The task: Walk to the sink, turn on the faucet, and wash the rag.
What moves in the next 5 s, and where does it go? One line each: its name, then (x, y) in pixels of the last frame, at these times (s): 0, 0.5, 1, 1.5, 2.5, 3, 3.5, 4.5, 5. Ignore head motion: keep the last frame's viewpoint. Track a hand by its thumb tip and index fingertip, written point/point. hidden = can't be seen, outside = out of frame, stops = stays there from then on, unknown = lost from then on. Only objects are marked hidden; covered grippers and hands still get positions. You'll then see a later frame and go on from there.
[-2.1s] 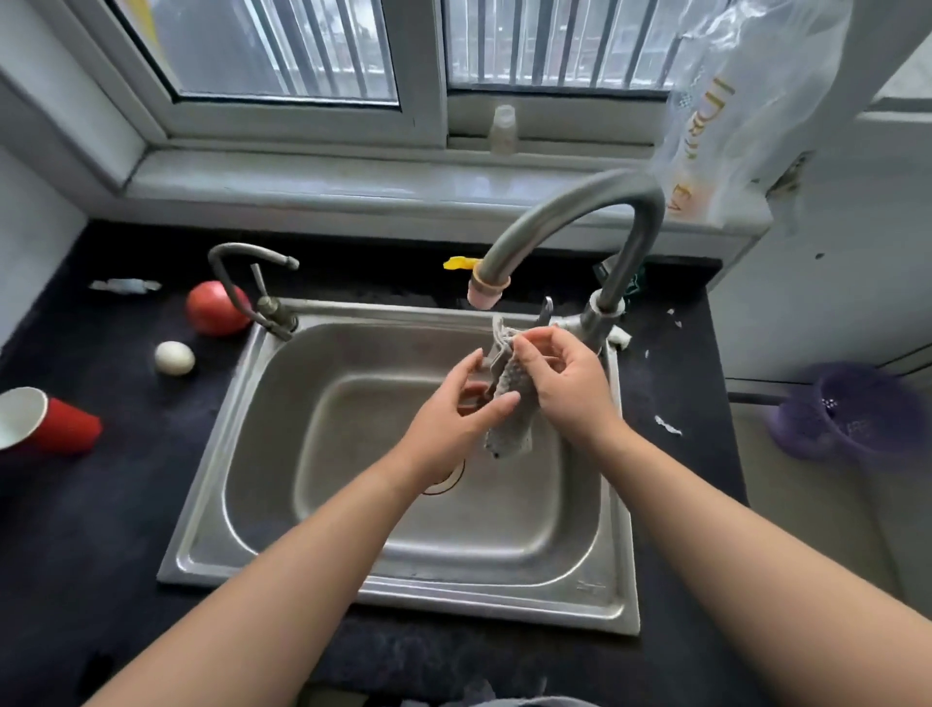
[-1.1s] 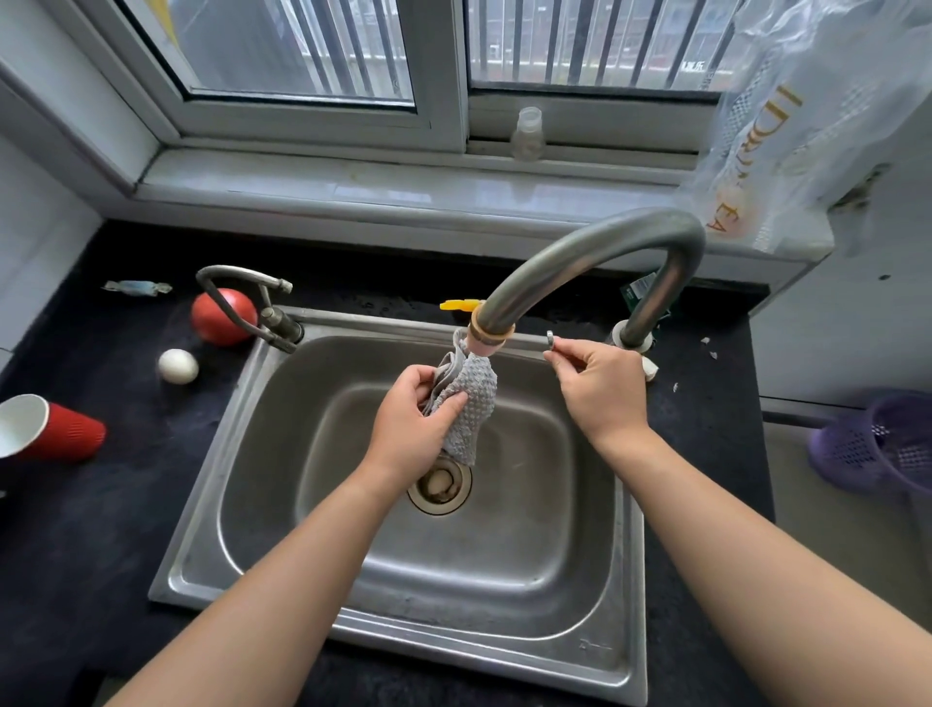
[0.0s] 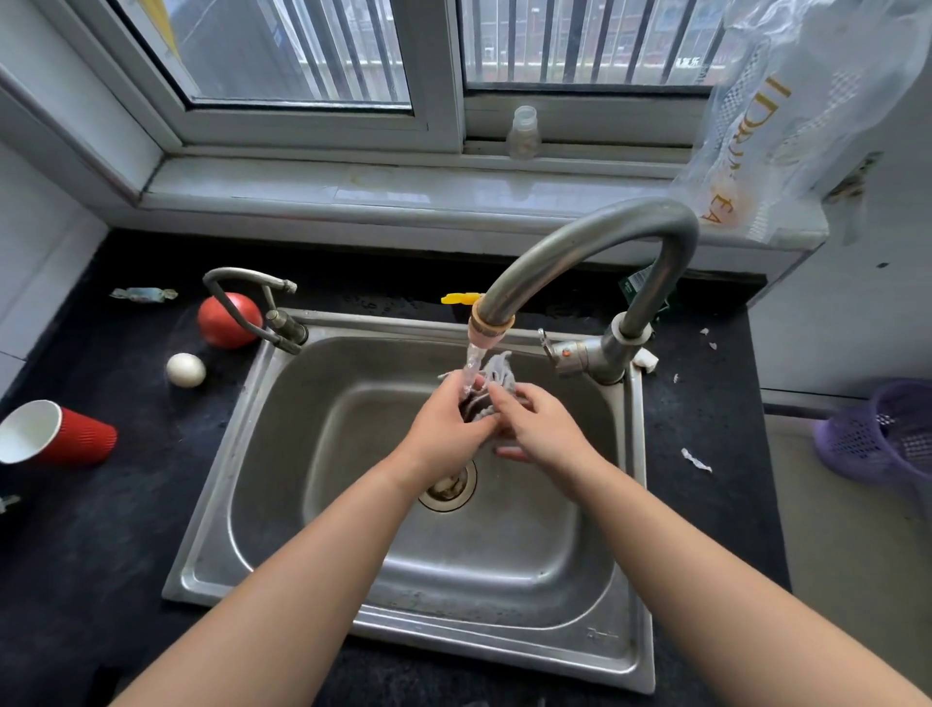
gray textured rag: (489, 391) (455, 450) (471, 428) (481, 421) (444, 408) (468, 418) (470, 435) (477, 423) (481, 418)
left hand: (504, 413)/(495, 388) (465, 393)/(468, 390) (446, 392)/(464, 380) (453, 424)/(459, 394) (406, 352)/(397, 374) (469, 381)/(501, 410) (446, 390)/(473, 398) (450, 398)/(456, 415) (472, 381)/(473, 383)
right hand: (488, 389)/(487, 390) (482, 398)/(477, 401) (487, 396)/(478, 398) (493, 365)/(491, 366) (477, 413)/(471, 402) (448, 405)/(458, 417) (456, 390)/(446, 388) (465, 403)/(450, 407) (483, 400)/(478, 392)

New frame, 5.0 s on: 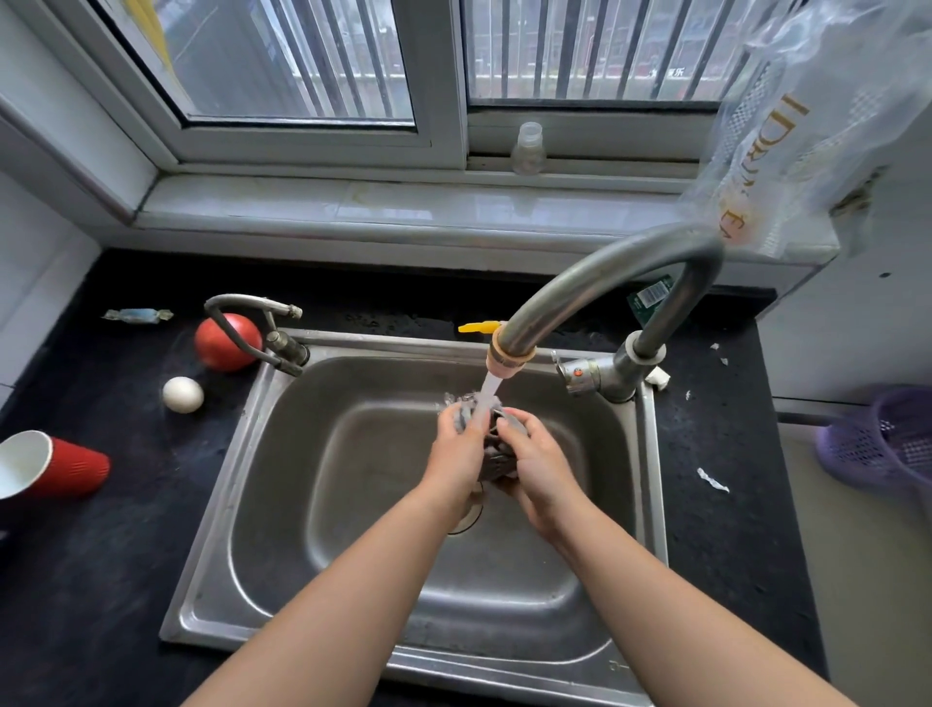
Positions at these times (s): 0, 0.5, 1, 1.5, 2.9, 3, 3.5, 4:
gray textured rag: (492, 442) (486, 424) (503, 468) (489, 468) (497, 499) (496, 519) (508, 481) (497, 476)
left hand: (482, 404)/(482, 405) (469, 400)/(469, 399) (455, 420)/(519, 429) (470, 450)/(486, 459) (501, 496)/(494, 497) (501, 514)/(492, 511) (492, 444)/(477, 443) (500, 467)/(475, 472)
right hand: (494, 424)/(488, 415) (537, 356)/(542, 322) (495, 433)/(501, 437) (489, 432)/(486, 446) (483, 484)/(488, 496) (481, 508)/(494, 526) (497, 431)/(485, 443) (517, 442)/(469, 451)

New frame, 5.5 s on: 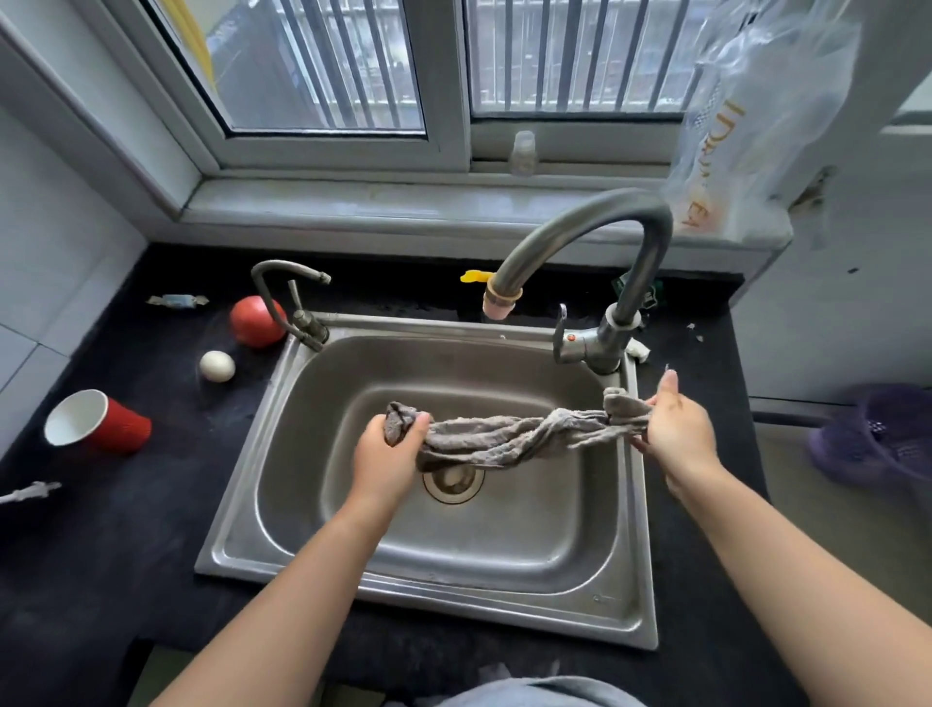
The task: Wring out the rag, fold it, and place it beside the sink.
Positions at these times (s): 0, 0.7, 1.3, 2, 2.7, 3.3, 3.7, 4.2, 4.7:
gray textured rag: (513, 433) (477, 431) (515, 431) (526, 462) (507, 465) (579, 531) (638, 525) (838, 546) (896, 544)
left hand: (424, 412)/(421, 423) (502, 383)/(486, 380) (436, 399)/(432, 385) (418, 440)/(425, 431) (363, 438)/(366, 433) (601, 491)/(589, 482) (623, 482)/(650, 480) (743, 489)/(778, 484) (770, 495)/(820, 488)
right hand: (667, 368)/(638, 409) (508, 436)/(506, 437) (559, 445)/(557, 388) (623, 430)/(630, 409) (657, 448)/(652, 460) (587, 491)/(564, 497) (691, 525)/(730, 456) (887, 586)/outside outside

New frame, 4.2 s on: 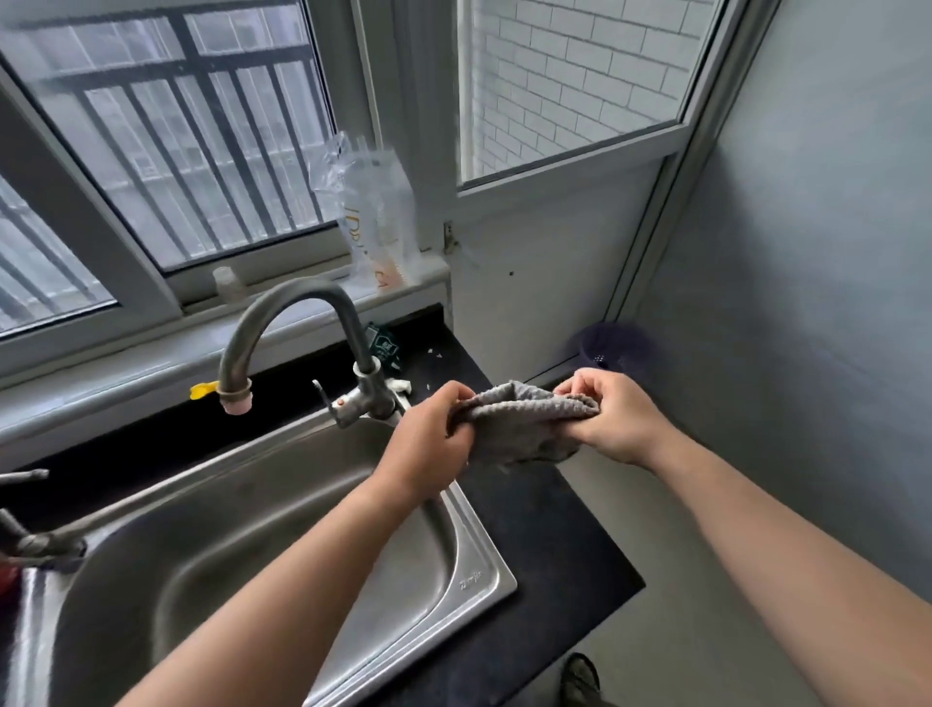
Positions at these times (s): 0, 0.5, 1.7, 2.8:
gray textured rag: (518, 424) (548, 406) (539, 486) (526, 503)
left hand: (463, 426)/(475, 411) (485, 421)/(503, 400) (509, 495)/(468, 485) (507, 516)/(479, 490)
right hand: (551, 430)/(575, 414) (582, 400)/(576, 385) (553, 462)/(551, 449) (514, 477)/(504, 467)

